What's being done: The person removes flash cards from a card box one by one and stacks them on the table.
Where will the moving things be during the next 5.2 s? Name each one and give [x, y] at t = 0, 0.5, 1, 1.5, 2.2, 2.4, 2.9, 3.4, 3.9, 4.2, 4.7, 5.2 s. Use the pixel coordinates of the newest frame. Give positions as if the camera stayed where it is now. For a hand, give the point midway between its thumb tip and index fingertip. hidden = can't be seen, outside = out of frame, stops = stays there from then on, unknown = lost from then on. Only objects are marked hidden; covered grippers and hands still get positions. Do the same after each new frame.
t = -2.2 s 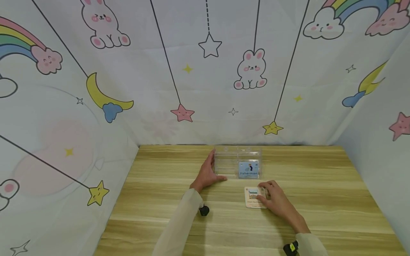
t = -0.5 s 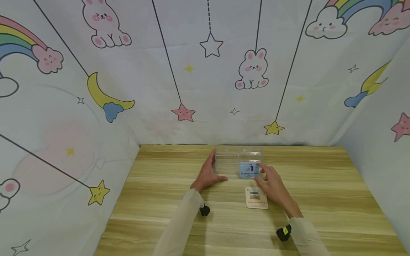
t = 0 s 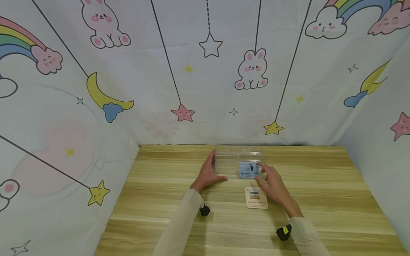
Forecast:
blue fisherman flash card: [249, 170] [249, 170] [249, 170] [249, 170] [250, 170] [250, 170] [253, 171] [256, 174] [257, 182] [256, 190] [256, 196] [256, 198]
right hand: [252, 170] [252, 170] [252, 170] [251, 173] [249, 170] [249, 170] [252, 169] [255, 171] [256, 178] [255, 184] [255, 191] [254, 192]

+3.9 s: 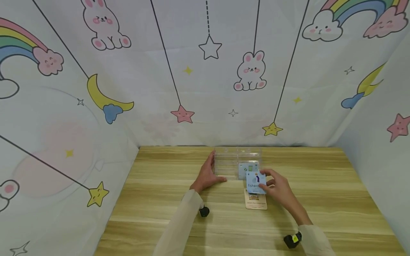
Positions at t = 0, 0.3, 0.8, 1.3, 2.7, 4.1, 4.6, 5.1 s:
blue fisherman flash card: [256, 182] [256, 190] [255, 196] stops
right hand: [255, 178] [255, 184] [254, 191] [254, 192] [255, 191] [251, 167] stops

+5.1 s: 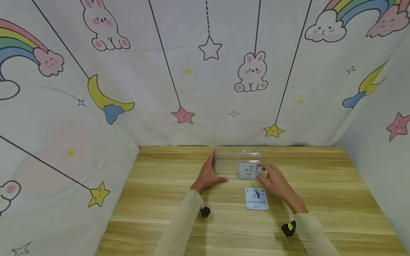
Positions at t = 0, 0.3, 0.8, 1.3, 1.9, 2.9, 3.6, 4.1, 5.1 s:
light blue tea flash card: [249, 171] [249, 171] [248, 172] [249, 171] [252, 171] [259, 182] [257, 196] stops
right hand: [253, 170] [252, 170] [251, 172] [248, 170] [251, 168] [257, 177] [255, 190] [253, 192] [254, 194]

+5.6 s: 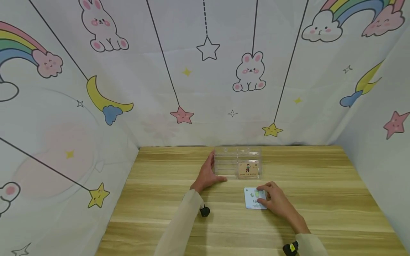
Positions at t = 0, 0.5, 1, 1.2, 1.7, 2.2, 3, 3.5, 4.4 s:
right hand: [253, 193] [253, 193] [255, 184] [255, 179] [251, 169] [250, 169] [251, 170] [252, 170] [248, 171]

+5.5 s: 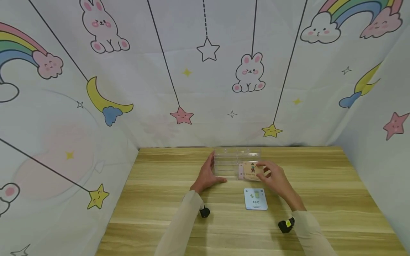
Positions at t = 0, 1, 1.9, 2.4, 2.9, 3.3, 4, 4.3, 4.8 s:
beige play-the-guitar flash card: [254, 171] [258, 180] [256, 197] stops
right hand: [252, 169] [256, 176] [254, 191] [254, 192] [253, 193] [253, 194] [253, 182] [251, 175] [248, 171]

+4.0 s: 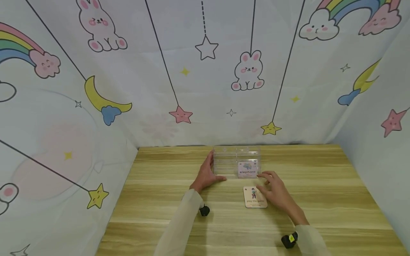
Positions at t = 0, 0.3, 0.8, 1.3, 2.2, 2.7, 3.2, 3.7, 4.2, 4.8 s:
pink elephant flash card: [247, 169] [247, 169] [247, 169] [246, 169] [255, 171] [257, 179] [256, 192] [255, 195] stops
right hand: [253, 180] [251, 173] [248, 170] [246, 170] [253, 169] [255, 175] [254, 185] [254, 190] stops

